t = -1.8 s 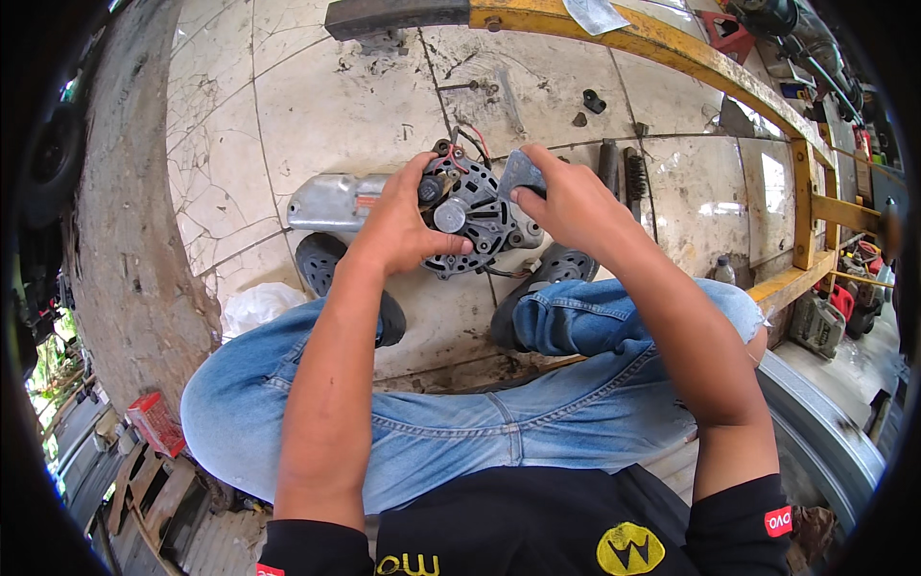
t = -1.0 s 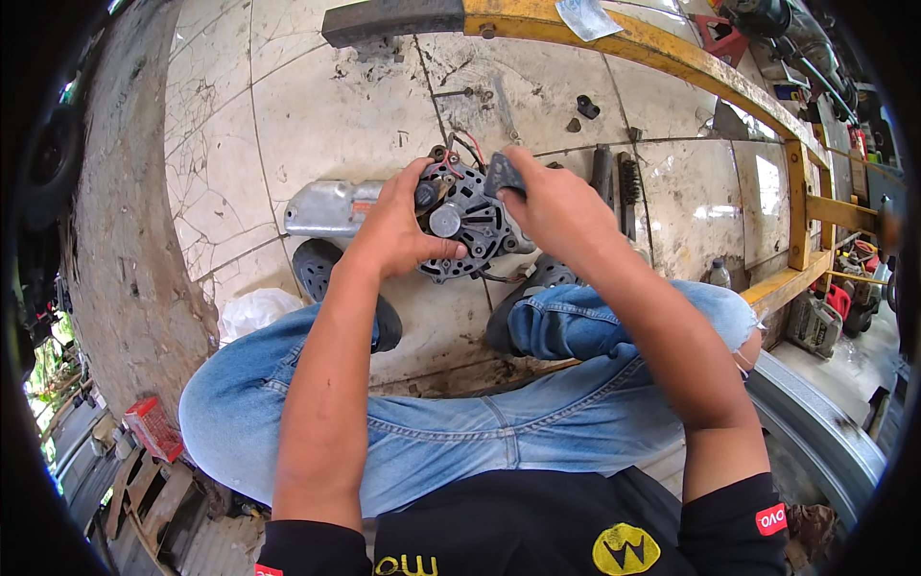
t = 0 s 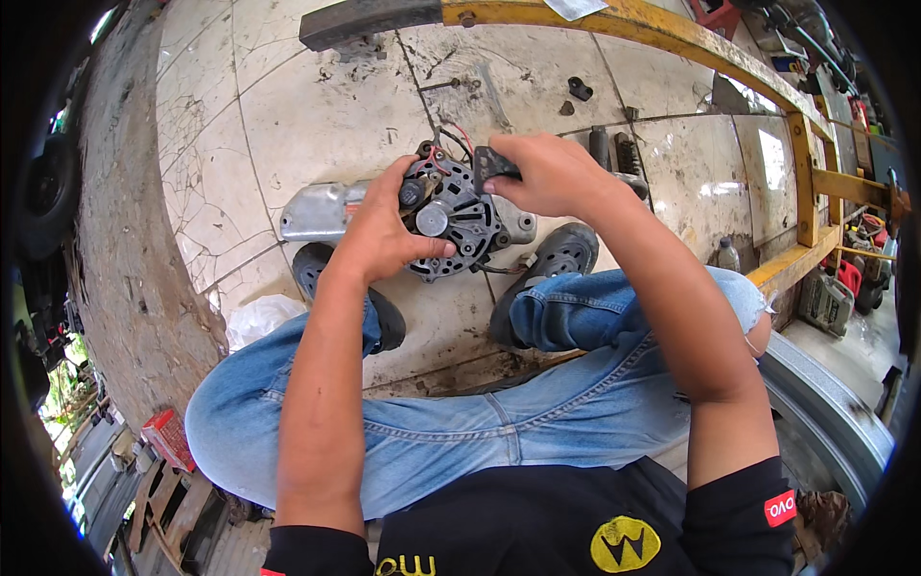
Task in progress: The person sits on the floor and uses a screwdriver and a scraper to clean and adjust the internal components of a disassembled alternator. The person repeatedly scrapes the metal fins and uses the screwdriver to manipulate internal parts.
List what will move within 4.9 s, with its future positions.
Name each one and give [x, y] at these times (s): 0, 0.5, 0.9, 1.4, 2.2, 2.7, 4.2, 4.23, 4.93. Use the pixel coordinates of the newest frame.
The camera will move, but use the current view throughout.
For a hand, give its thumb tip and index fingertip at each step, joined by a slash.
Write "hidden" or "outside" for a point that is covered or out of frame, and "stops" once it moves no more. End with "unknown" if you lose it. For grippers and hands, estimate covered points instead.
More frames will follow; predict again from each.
metal scraper with black handle: [518, 168] [529, 177] [524, 175] [520, 181] [519, 183] [523, 175] [516, 175] [523, 181] [501, 210]
right hand: [491, 185]/[495, 159] [503, 191]/[517, 171] [492, 184]/[513, 172] [491, 187]/[515, 179] [493, 190]/[517, 179] [498, 188]/[521, 170] [495, 192]/[509, 162] [501, 196]/[513, 166] [488, 218]/[495, 206]

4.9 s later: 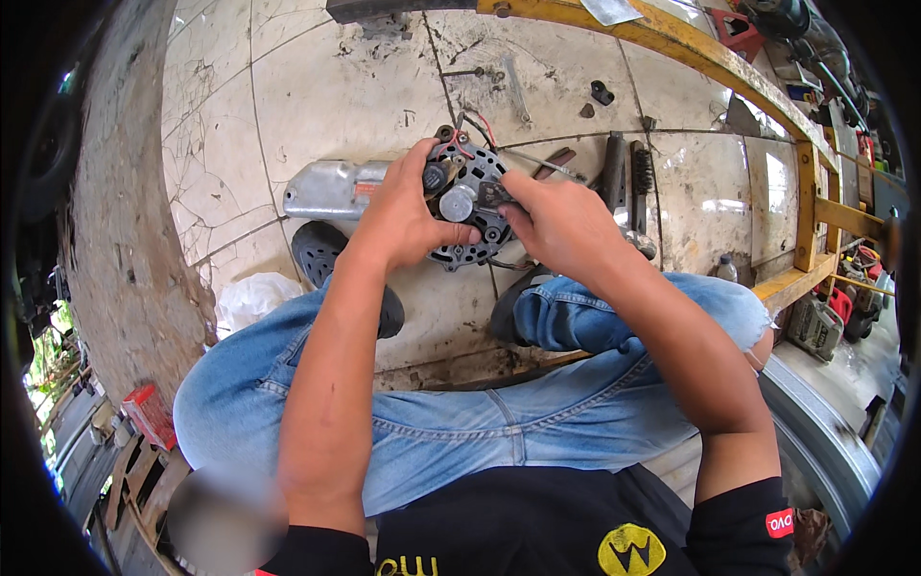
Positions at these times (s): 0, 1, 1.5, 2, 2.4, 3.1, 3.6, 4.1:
metal scraper with black handle: [524, 204] [519, 199] [523, 191] [519, 196] [527, 191] [531, 187] [531, 192] [529, 197]

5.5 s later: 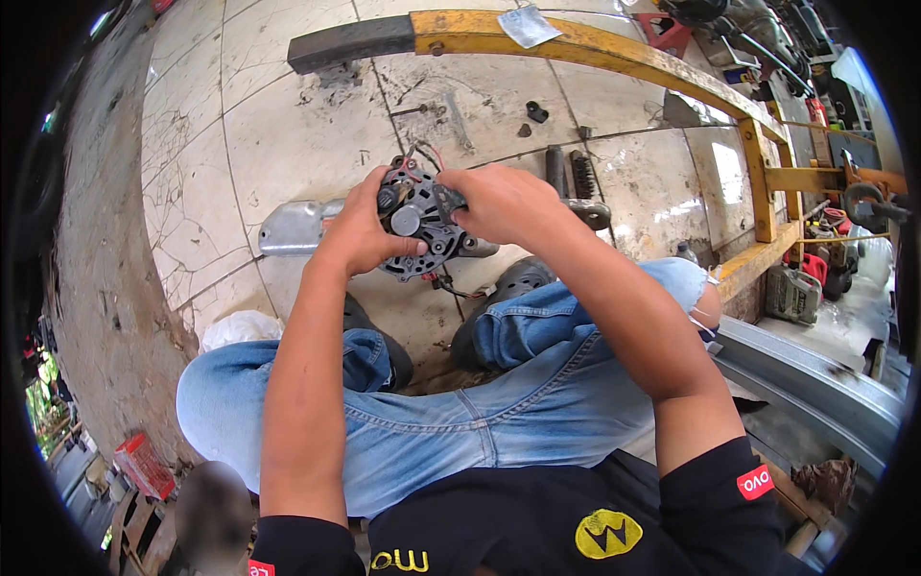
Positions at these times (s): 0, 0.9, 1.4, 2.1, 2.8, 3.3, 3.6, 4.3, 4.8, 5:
metal scraper with black handle: [482, 203] [468, 204] [477, 200] [477, 200] [491, 202] [489, 202] [487, 202] [487, 189] stops
right hand: [460, 214]/[443, 190] [453, 218]/[434, 189] [460, 216]/[439, 187] [457, 217]/[439, 185] [472, 215]/[491, 200] [469, 214]/[489, 202] [468, 213]/[487, 201] [470, 201]/[485, 189] stops

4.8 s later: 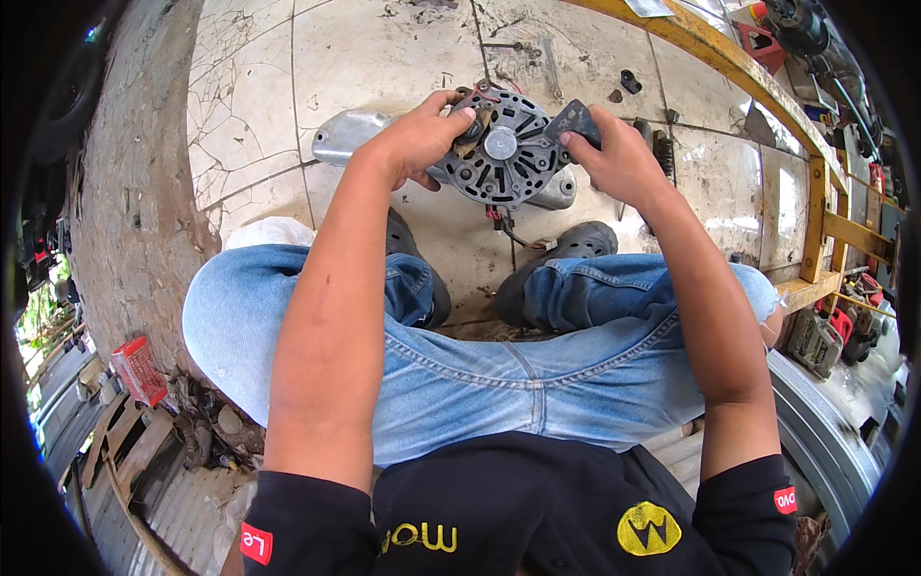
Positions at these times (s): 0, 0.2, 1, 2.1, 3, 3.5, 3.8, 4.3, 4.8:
metal scraper with black handle: [586, 132] [585, 132] [557, 166] [555, 166] [552, 168] [552, 170] [550, 170] [551, 167] [579, 153]
left hand: [479, 108]/[459, 99] [493, 108]/[450, 97] [512, 128]/[465, 97] stops
right hand: [565, 139]/[579, 134] [562, 140]/[576, 134] [541, 178]/[557, 163] [537, 176]/[554, 165] [538, 178]/[552, 167] [540, 177]/[556, 165] [538, 176]/[555, 164] [540, 177]/[556, 161] [562, 157]/[579, 154]

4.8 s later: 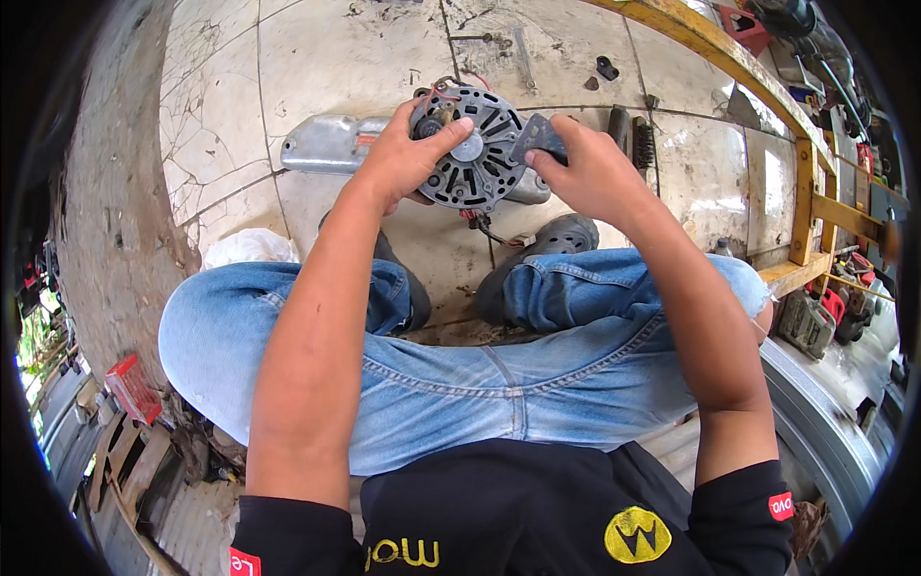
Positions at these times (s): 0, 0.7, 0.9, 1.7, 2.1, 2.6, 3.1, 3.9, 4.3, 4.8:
metal scraper with black handle: [553, 147] [564, 131] [562, 139] [558, 144] [556, 148] [555, 149] [538, 147] [556, 151] [572, 166] [572, 159]

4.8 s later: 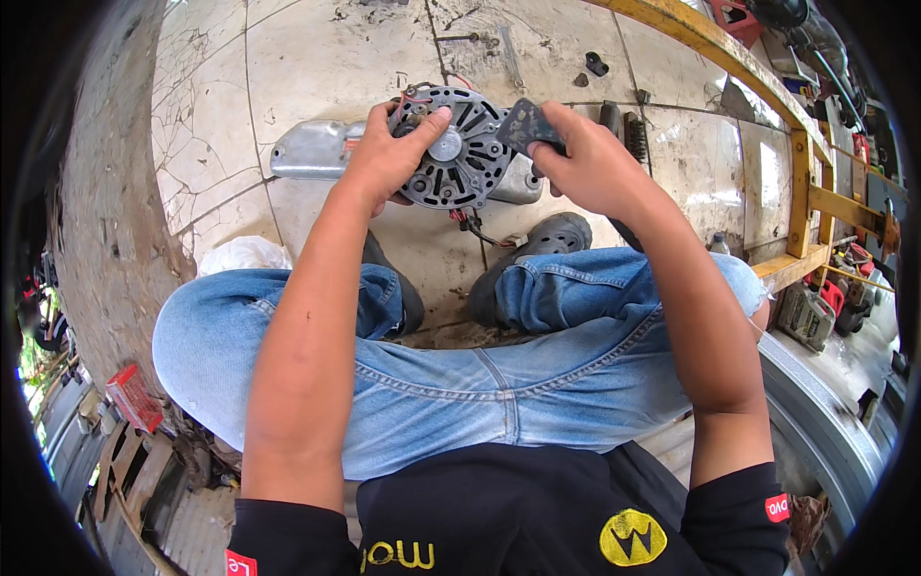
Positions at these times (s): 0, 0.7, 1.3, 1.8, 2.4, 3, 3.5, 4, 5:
metal scraper with black handle: [558, 158] [550, 205] [552, 186] [539, 196] [535, 196] [529, 194] [535, 194] [608, 150] [599, 193]
thin screwdriver: hidden hidden [563, 134] [563, 134] [563, 134] [563, 134] [563, 134] [563, 134] [592, 51]
left hand: [453, 110]/[400, 109] [452, 119]/[403, 111] [438, 114]/[400, 111] [439, 112]/[403, 108] [439, 111]/[402, 109] [441, 113]/[401, 108] [440, 114]/[401, 109] [435, 114]/[401, 111] [437, 125]/[405, 117]
right hand: [529, 149]/[538, 140] [520, 172]/[527, 152] [514, 153]/[524, 116] [509, 162]/[517, 164] [507, 165]/[517, 166] [505, 159]/[514, 160] [513, 155]/[519, 157] [598, 136]/[606, 131] [569, 65]/[572, 67]

